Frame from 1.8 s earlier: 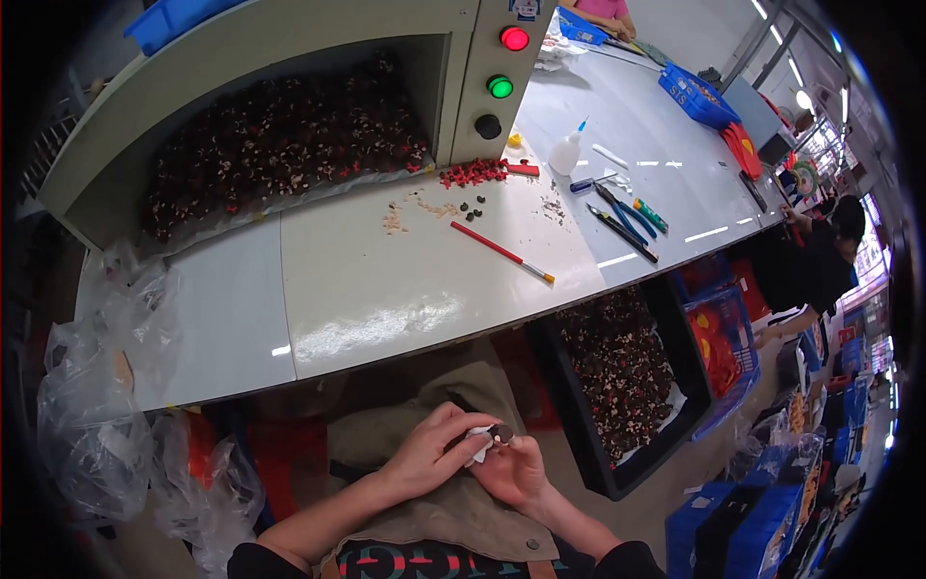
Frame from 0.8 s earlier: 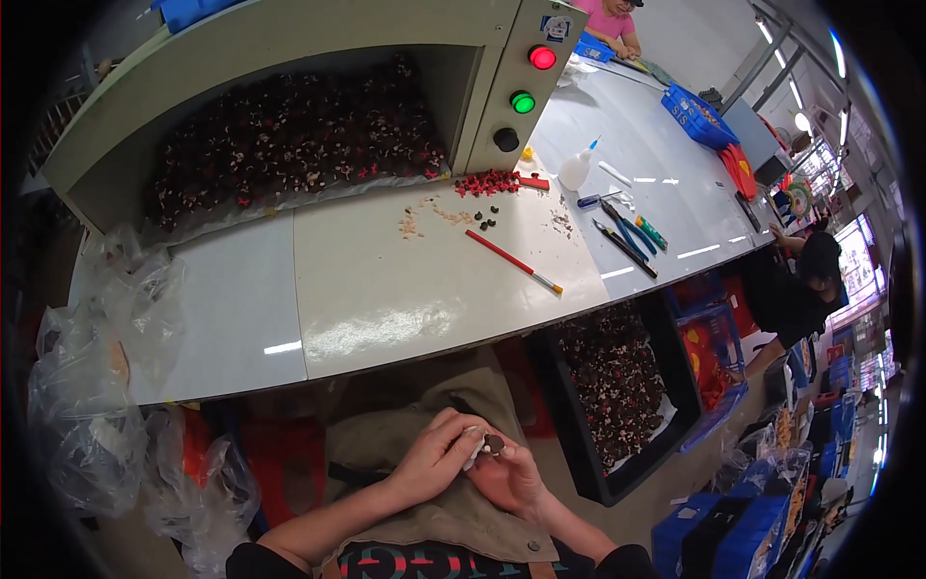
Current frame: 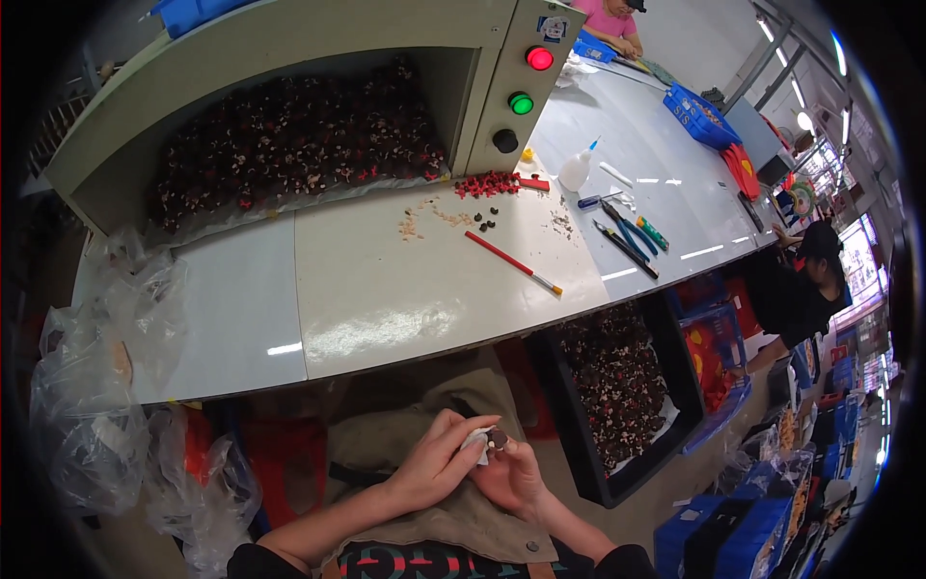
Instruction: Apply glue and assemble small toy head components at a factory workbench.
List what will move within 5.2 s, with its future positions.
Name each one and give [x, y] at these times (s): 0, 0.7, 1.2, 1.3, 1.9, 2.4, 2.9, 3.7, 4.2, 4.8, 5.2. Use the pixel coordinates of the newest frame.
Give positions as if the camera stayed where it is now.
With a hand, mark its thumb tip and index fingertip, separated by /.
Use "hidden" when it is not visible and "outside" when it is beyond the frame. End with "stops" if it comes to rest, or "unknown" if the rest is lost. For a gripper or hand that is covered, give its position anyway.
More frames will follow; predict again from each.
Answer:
small brown toy figure: [498, 437] [485, 450] [481, 447] [483, 445] [495, 450] [471, 444] [477, 436] [465, 445] [455, 446] [456, 454] [458, 457]
crumpled white tissue: [476, 444] [470, 443] [458, 429] [452, 423] [502, 186] stops
left hand: [479, 446]/[493, 422] [471, 444]/[486, 436] [457, 423]/[473, 417] [453, 418]/[468, 405] [522, 235]/[519, 193] [468, 457]/[479, 429] [476, 459]/[486, 396] [460, 464]/[470, 408] [450, 457]/[462, 420] [447, 467]/[460, 425] [450, 469]/[463, 425]
right hand: [507, 447]/[474, 426] [499, 451]/[466, 434] [500, 450]/[464, 432] [502, 448]/[467, 432] [514, 454]/[483, 437] [477, 455]/[472, 432] [484, 454]/[488, 414] [475, 465]/[473, 430] [465, 462]/[461, 429] [467, 472]/[461, 439] [470, 475]/[463, 442]

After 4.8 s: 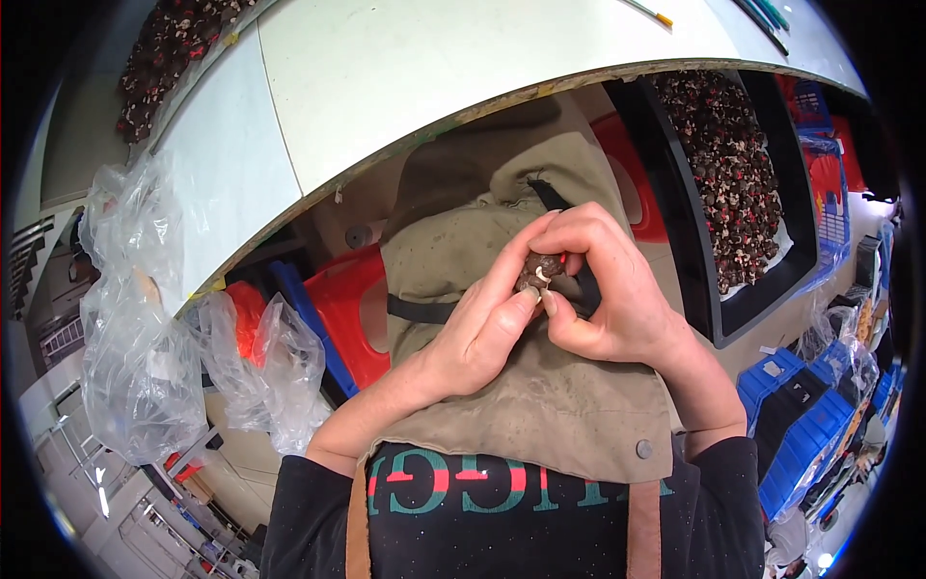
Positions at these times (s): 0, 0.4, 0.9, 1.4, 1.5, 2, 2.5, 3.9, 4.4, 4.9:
small brown toy figure: [540, 271] [543, 277] [555, 217] [566, 196] stops
left hand: [526, 296]/[544, 223] [531, 299]/[547, 223] [551, 226]/[568, 207] unknown
right hand: [559, 299]/[544, 247] [562, 304]/[548, 253] [558, 236]/[552, 201] [563, 213]/[562, 182] stops

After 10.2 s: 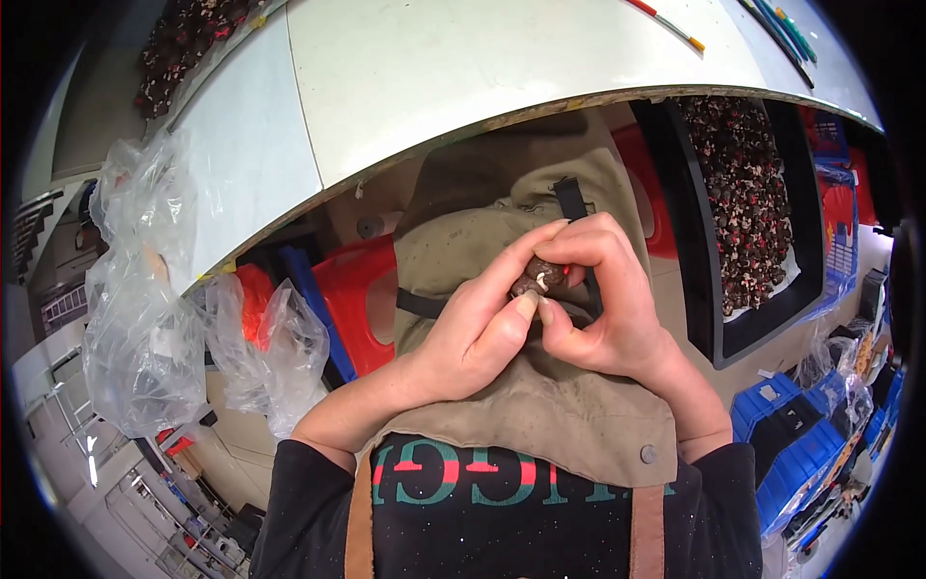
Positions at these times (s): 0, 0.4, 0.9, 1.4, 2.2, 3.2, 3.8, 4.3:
small brown toy figure: [540, 276] [567, 388] hidden hidden [525, 273] stops
left hand: [525, 302]/[550, 224] [523, 398]/[599, 268] [634, 526]/outside [523, 408]/[607, 288] [508, 297]/[534, 226] unknown
right hand: [550, 304]/[550, 252] [537, 385]/[575, 363] [550, 532]/[625, 522] [538, 414]/[580, 412] [532, 297]/[540, 252] [534, 292]/[536, 250] stops

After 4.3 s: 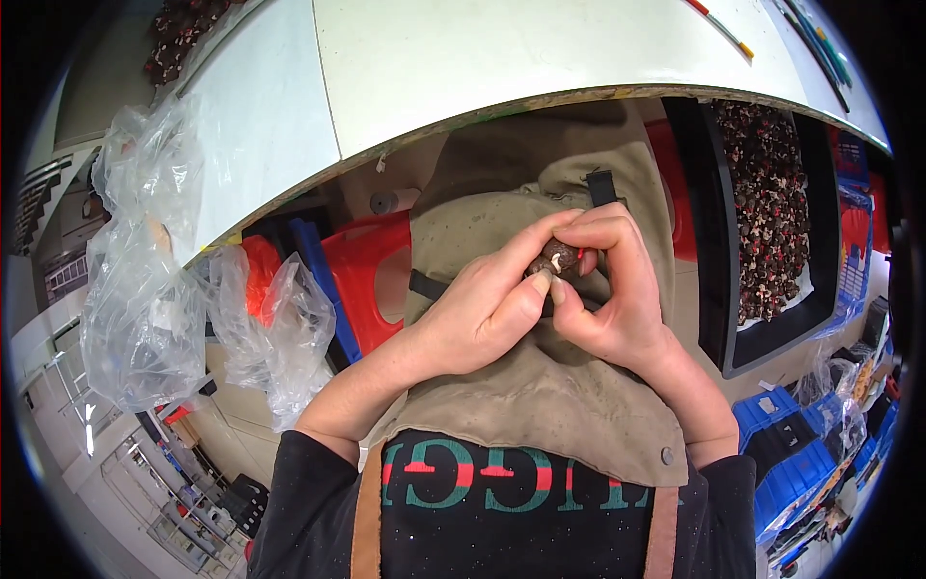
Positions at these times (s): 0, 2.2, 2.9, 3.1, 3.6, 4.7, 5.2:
small brown toy figure: [554, 261] [558, 258] [560, 256] [561, 254] [551, 251] [537, 251] [538, 252]
right hand: [563, 285]/[566, 237] [561, 283]/[573, 240] [567, 280]/[570, 234] [561, 278]/[569, 230] [553, 282]/[567, 242] [532, 279]/[539, 230] [535, 277]/[540, 233]

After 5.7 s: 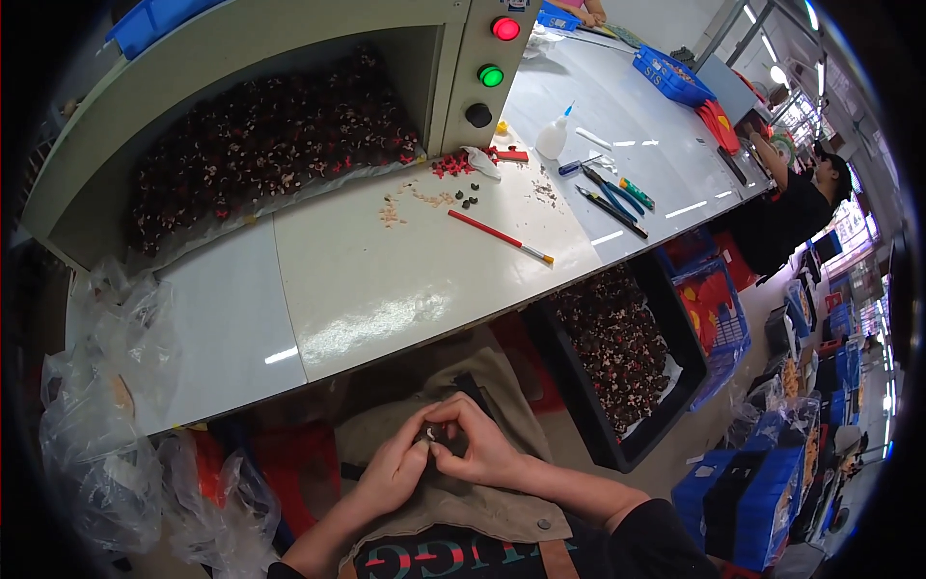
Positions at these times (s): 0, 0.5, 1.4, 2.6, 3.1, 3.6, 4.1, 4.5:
small brown toy figure: [433, 433] [436, 430] [447, 419] [440, 432] stops
left hand: [420, 444]/[434, 406] [421, 443]/[438, 406] [434, 432]/[451, 399] [432, 449]/[442, 404] stops
right hand: [435, 449]/[432, 420] [435, 446]/[434, 417] [451, 439]/[450, 408] [444, 449]/[445, 419] stops

